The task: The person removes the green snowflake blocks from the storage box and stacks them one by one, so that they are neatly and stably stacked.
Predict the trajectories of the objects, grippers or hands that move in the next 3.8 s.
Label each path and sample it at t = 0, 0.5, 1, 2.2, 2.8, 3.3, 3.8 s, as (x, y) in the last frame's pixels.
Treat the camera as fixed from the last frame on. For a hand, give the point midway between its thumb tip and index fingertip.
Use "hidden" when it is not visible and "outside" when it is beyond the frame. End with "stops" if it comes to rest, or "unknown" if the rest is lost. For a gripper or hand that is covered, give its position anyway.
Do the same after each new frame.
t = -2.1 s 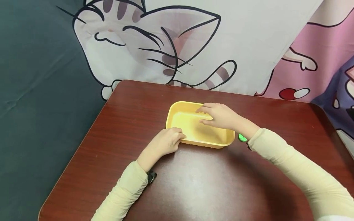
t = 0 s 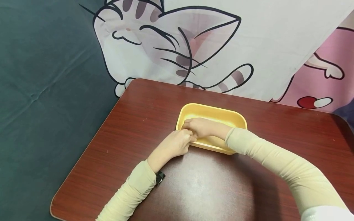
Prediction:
green snowflake block: hidden hidden hidden hidden (208, 119) (252, 126) (260, 140)
right hand: (186, 135) (188, 136) (186, 138) (185, 137) (208, 122) (251, 129) (260, 141)

